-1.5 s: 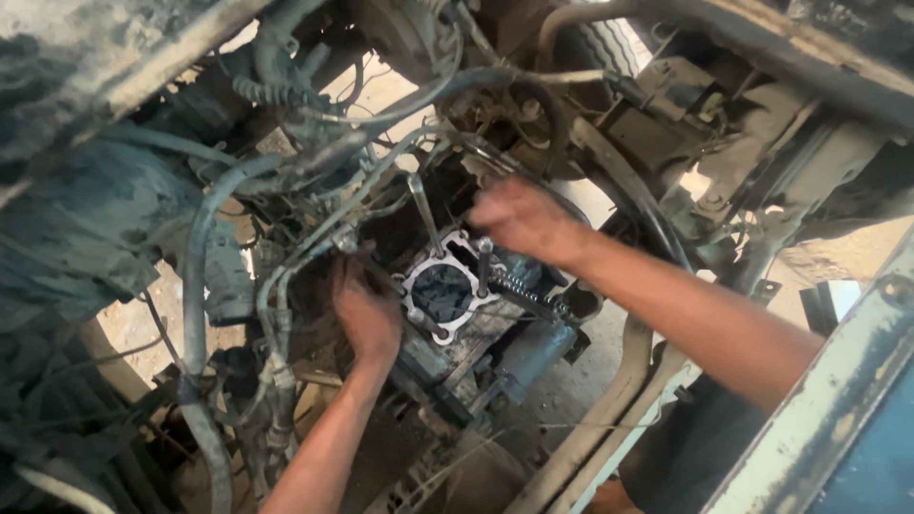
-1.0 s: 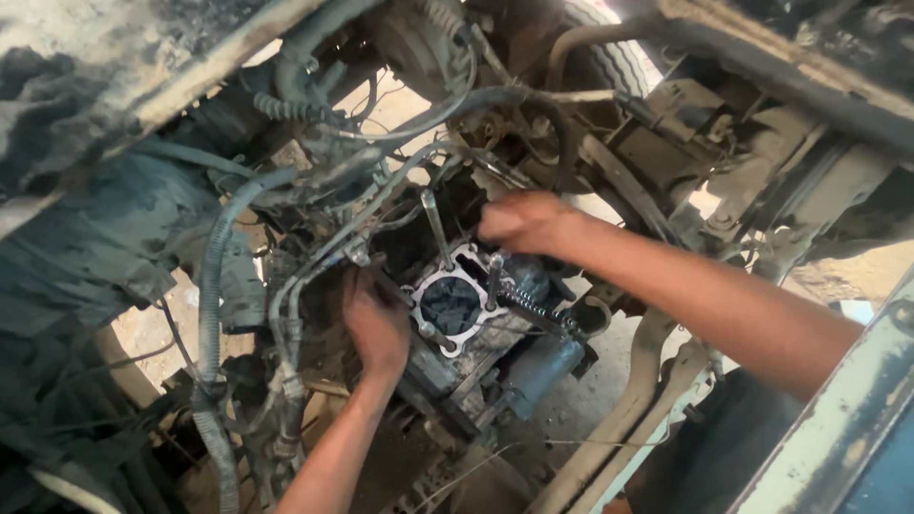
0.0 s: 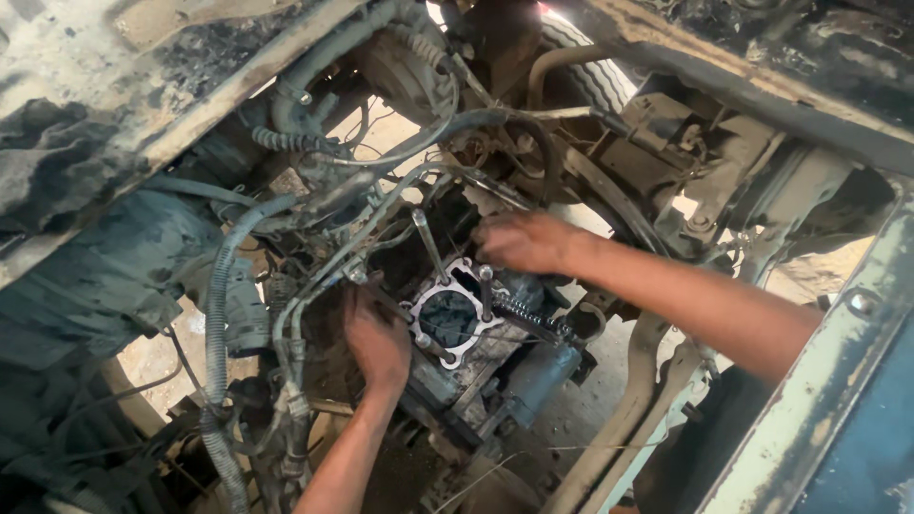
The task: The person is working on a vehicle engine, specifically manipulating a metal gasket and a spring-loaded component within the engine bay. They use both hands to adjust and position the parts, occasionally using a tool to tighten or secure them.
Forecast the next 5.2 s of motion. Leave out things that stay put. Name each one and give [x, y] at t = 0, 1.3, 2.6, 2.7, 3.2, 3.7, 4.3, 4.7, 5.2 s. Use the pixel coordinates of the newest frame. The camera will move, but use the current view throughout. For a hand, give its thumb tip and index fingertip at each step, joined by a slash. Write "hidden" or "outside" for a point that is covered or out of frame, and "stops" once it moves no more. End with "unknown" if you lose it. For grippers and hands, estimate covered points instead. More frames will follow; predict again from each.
right hand: [498, 250]/[488, 245] [553, 310]/[546, 298] [534, 280]/[525, 286] [531, 288]/[524, 285] [533, 287]/[525, 289] [528, 282]/[528, 290] [527, 279]/[538, 280] [532, 297]/[527, 292] [521, 282]/[530, 290]

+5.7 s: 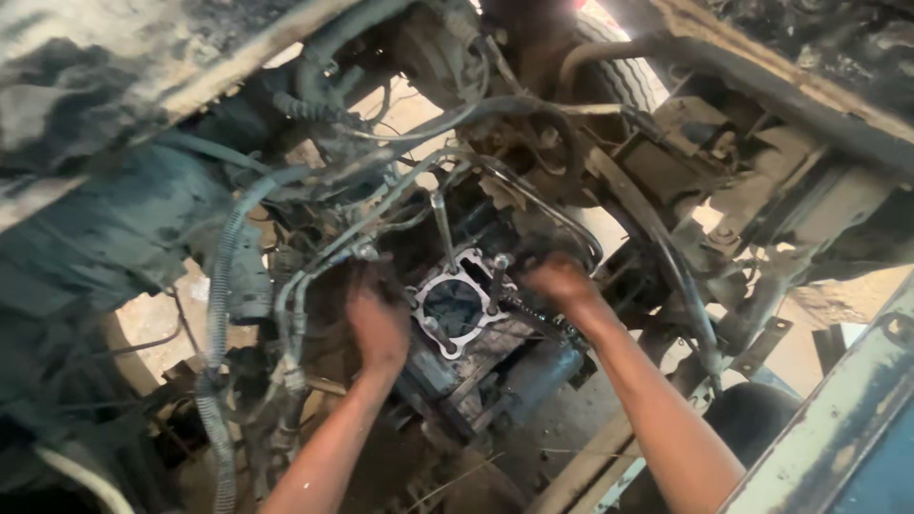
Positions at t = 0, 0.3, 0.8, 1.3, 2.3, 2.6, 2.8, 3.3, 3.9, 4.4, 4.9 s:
left hand: [386, 284]/[386, 258] [384, 280]/[383, 259] [387, 280]/[389, 265] [382, 279]/[383, 257] [386, 280]/[386, 261] [387, 286]/[386, 263] [388, 285]/[385, 260] [387, 294]/[386, 270] [392, 298]/[390, 285] [401, 296]/[396, 266] [392, 294]/[393, 265]
right hand: [530, 281]/[537, 283] [533, 281]/[540, 279] [529, 285]/[534, 284] [551, 302]/[552, 296] [564, 306]/[557, 285] [584, 315]/[561, 287] [581, 305]/[556, 288] [583, 315]/[553, 286] [577, 308]/[552, 286] [577, 309]/[554, 285] [556, 295]/[557, 273]

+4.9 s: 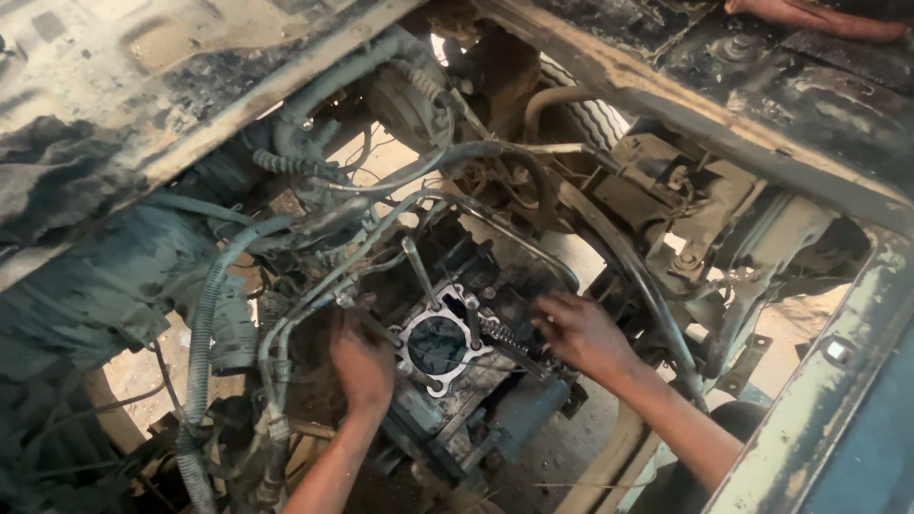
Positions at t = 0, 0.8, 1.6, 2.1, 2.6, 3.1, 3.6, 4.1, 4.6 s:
single-cylinder engine block with studs: [460, 360] [456, 355] [456, 357] [460, 358] [432, 357] [435, 361] [438, 362] [447, 362] [451, 362]
left hand: [373, 330]/[372, 302] [372, 330]/[370, 300] [369, 328]/[367, 301] [327, 266]/[336, 244] [319, 169]/[320, 152] [279, 134]/[275, 127] [276, 126]/[271, 132] [347, 302]/[332, 291] [372, 340]/[348, 310]
right hand: [533, 322]/[532, 300] [556, 326]/[536, 305] [562, 355]/[544, 327] [559, 347]/[557, 329] [525, 330]/[535, 329] [528, 333]/[536, 329] [528, 332]/[535, 333] [539, 343]/[533, 330] [530, 329]/[550, 340]

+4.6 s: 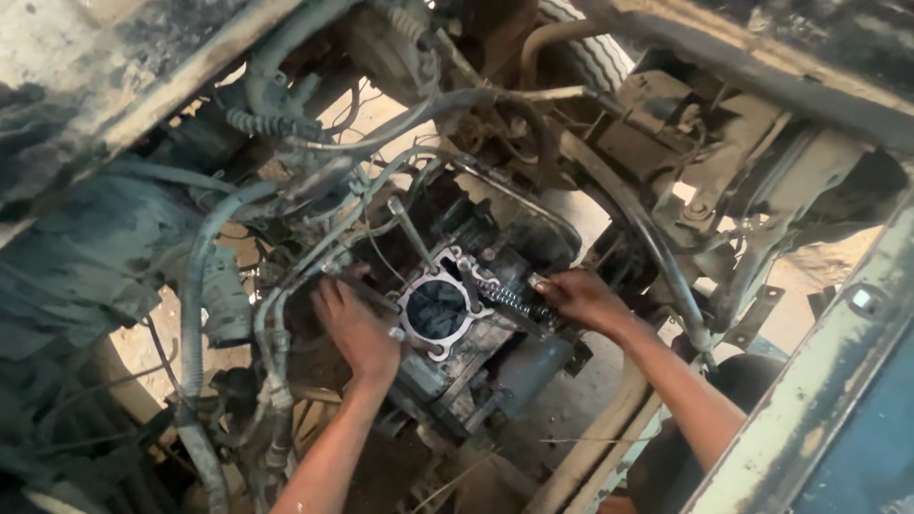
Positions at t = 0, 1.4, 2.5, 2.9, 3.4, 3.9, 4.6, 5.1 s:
left hand: [377, 304]/[351, 274] [375, 296]/[364, 272] [371, 294]/[352, 268] [370, 298]/[353, 271] [362, 290]/[358, 274] [370, 300]/[353, 271] [365, 296]/[359, 274] [367, 289]/[358, 272]
right hand: [539, 289]/[559, 300] [545, 287]/[551, 288] [542, 294]/[549, 286] [550, 294]/[552, 284] [559, 309]/[553, 297] [598, 257]/[593, 245] [576, 198]/[568, 193] [576, 187]/[571, 185]

